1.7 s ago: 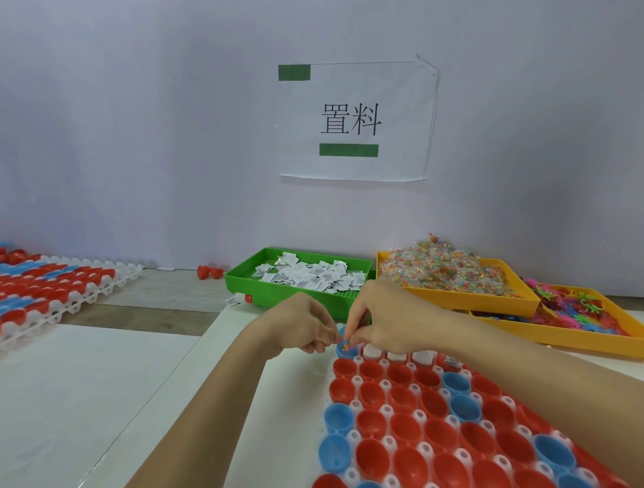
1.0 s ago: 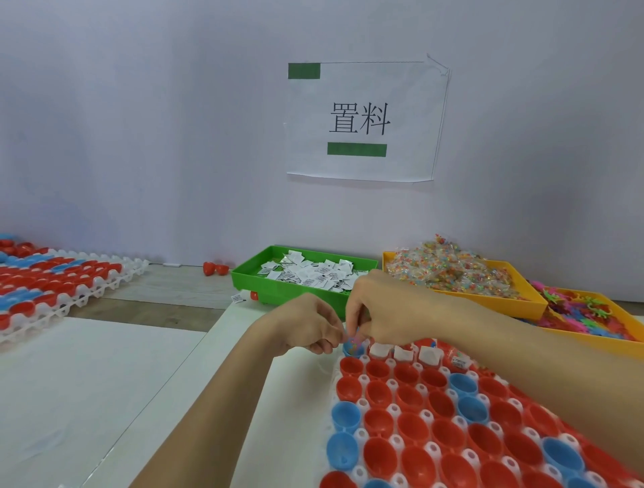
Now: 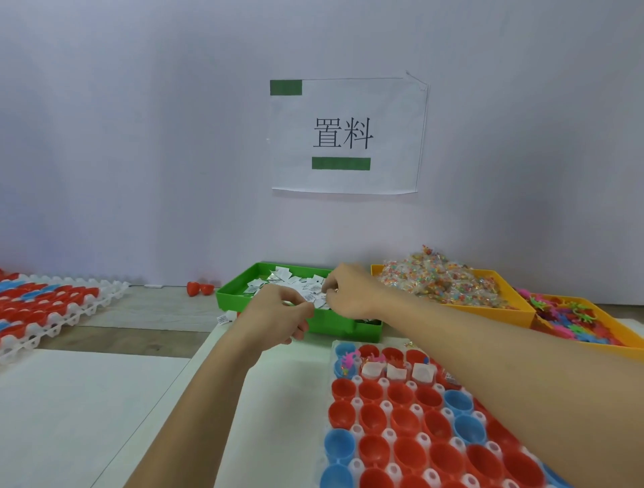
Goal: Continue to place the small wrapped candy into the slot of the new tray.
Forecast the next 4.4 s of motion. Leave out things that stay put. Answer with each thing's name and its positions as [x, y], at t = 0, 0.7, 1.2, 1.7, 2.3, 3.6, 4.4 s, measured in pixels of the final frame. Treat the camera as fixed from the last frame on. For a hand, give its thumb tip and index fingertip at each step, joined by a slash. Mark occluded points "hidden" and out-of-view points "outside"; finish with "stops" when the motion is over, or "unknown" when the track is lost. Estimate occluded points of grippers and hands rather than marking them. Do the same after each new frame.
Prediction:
folded white paper slip: hidden hidden [338, 281] [344, 261] [354, 291] [347, 366] [344, 364]
left hand: [308, 307]/[310, 316] [297, 282]/[302, 290] [300, 280]/[304, 290] [312, 282]/[317, 289] [363, 292]/[359, 295] [359, 355]/[360, 354] [358, 360]/[353, 358]
right hand: [332, 293]/[324, 308] [320, 294]/[333, 284] [349, 290]/[346, 294] [342, 272]/[344, 254] [431, 280]/[431, 244] [580, 337]/[560, 328] [578, 341]/[559, 328]

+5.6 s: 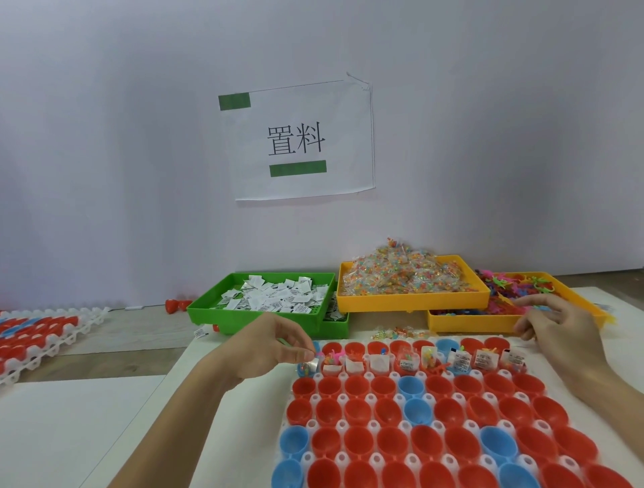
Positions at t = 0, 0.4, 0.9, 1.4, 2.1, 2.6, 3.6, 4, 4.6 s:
small pink plastic toy: hidden hidden hidden hidden [524, 283] [538, 350] [541, 401] stops
left hand: [316, 355]/[315, 356] [294, 335]/[298, 336] [250, 367]/[272, 366] [256, 360]/[272, 354] [262, 356]/[280, 360] [264, 357]/[284, 360] [265, 356]/[286, 362] [264, 353]/[285, 356] [404, 308]/[415, 309]
right hand: [531, 314]/[514, 303] [532, 312]/[515, 303] [560, 309]/[545, 298] [520, 298]/[513, 290] [529, 274]/[523, 274] [540, 344]/[536, 345] [529, 387]/[528, 391] [531, 385]/[530, 388] [555, 343]/[542, 339]

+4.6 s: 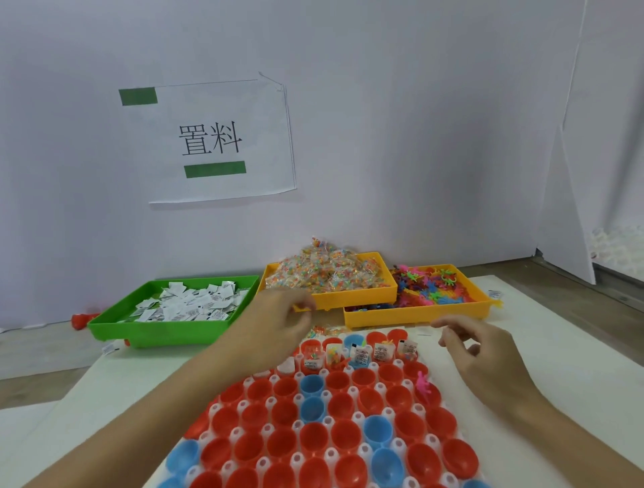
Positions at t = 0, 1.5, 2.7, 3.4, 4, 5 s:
small clear-wrapped candy: hidden [386, 277] [366, 363] [365, 357] [366, 360] [371, 360]
left hand: [307, 309]/[319, 309] [386, 259]/[373, 261] [362, 360]/[369, 357] [364, 365]/[362, 358] [366, 364]/[375, 372] [369, 364]/[385, 381]
right hand: [443, 330]/[429, 328] [434, 304]/[423, 295] [369, 374]/[349, 349] [375, 365]/[364, 348] [372, 364]/[358, 351] [380, 361]/[371, 349]

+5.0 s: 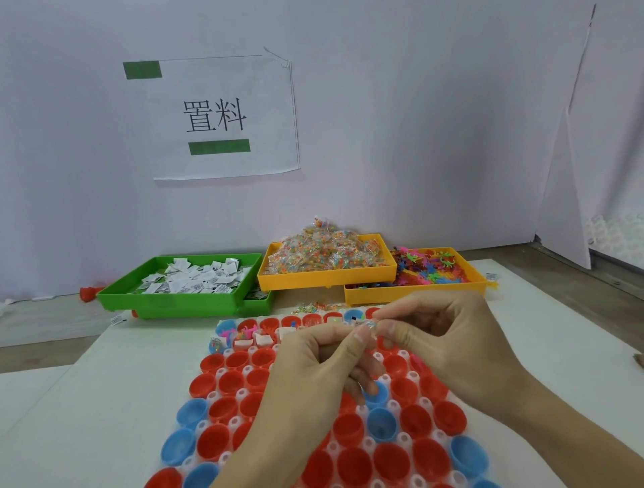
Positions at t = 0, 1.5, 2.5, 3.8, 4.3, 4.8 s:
small clear-wrapped candy: [370, 325] [416, 358] [419, 361] [419, 361] hidden hidden
folded white paper slip: hidden hidden [221, 277] [397, 321] [420, 359] [424, 363]
left hand: [369, 328]/[383, 345] [296, 303]/[300, 318] [205, 279]/[229, 286] [390, 326]/[383, 334] [344, 280]/[341, 292] [349, 287]/[346, 297]
right hand: [379, 326]/[370, 315] [402, 352]/[408, 356] [414, 320]/[412, 323] [401, 319]/[399, 319] [418, 353]/[415, 355] [420, 355]/[414, 359]

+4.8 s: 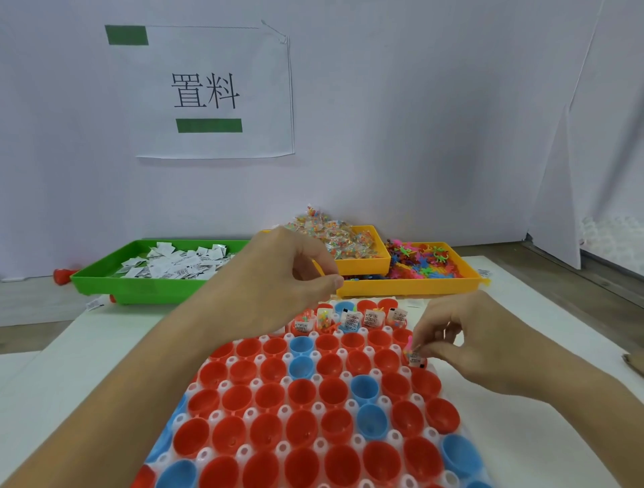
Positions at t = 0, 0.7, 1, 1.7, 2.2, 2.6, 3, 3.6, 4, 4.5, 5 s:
small reddish plastic toy: hidden hidden hidden hidden hidden hidden hidden hidden [413, 253] [393, 225] [309, 251]
left hand: [343, 276]/[340, 287] [348, 277]/[345, 283] [351, 273]/[350, 265] [344, 268]/[347, 255] [337, 261]/[339, 251] [322, 246]/[323, 246] [311, 234]/[310, 237] [257, 207]/[263, 209] [257, 201]/[263, 200] [301, 228]/[305, 226] [311, 240]/[311, 241]
right hand: [413, 350]/[407, 354] [404, 357]/[408, 361] [405, 356]/[404, 358] [409, 348]/[408, 354] [406, 355]/[409, 350] [434, 320]/[435, 317] [436, 300]/[428, 305] [407, 268]/[406, 264] [414, 258]/[412, 255] [393, 226]/[390, 218] [309, 263]/[307, 237]

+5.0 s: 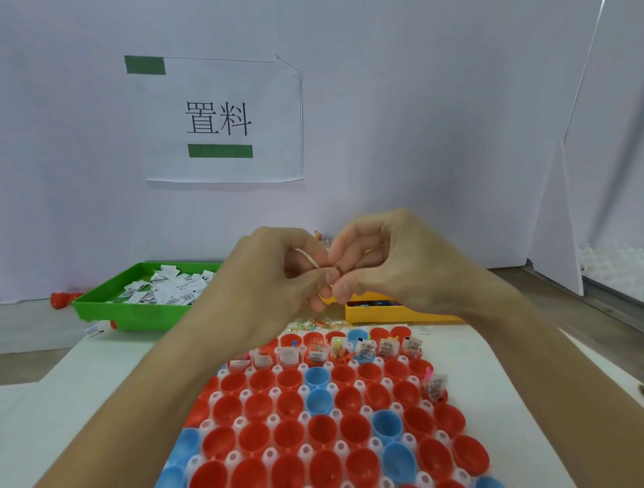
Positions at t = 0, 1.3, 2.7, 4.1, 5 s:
small reddish plastic toy: [333, 282] [409, 354] hidden hidden hidden
left hand: [335, 271]/[335, 272] [327, 259]/[323, 273] [344, 271]/[338, 266] [315, 269]/[323, 249] [316, 271]/[319, 275]
right hand: [333, 294]/[331, 267] [396, 351]/[401, 351] [384, 329]/[387, 329] [328, 244]/[317, 241] [317, 272]/[313, 261]

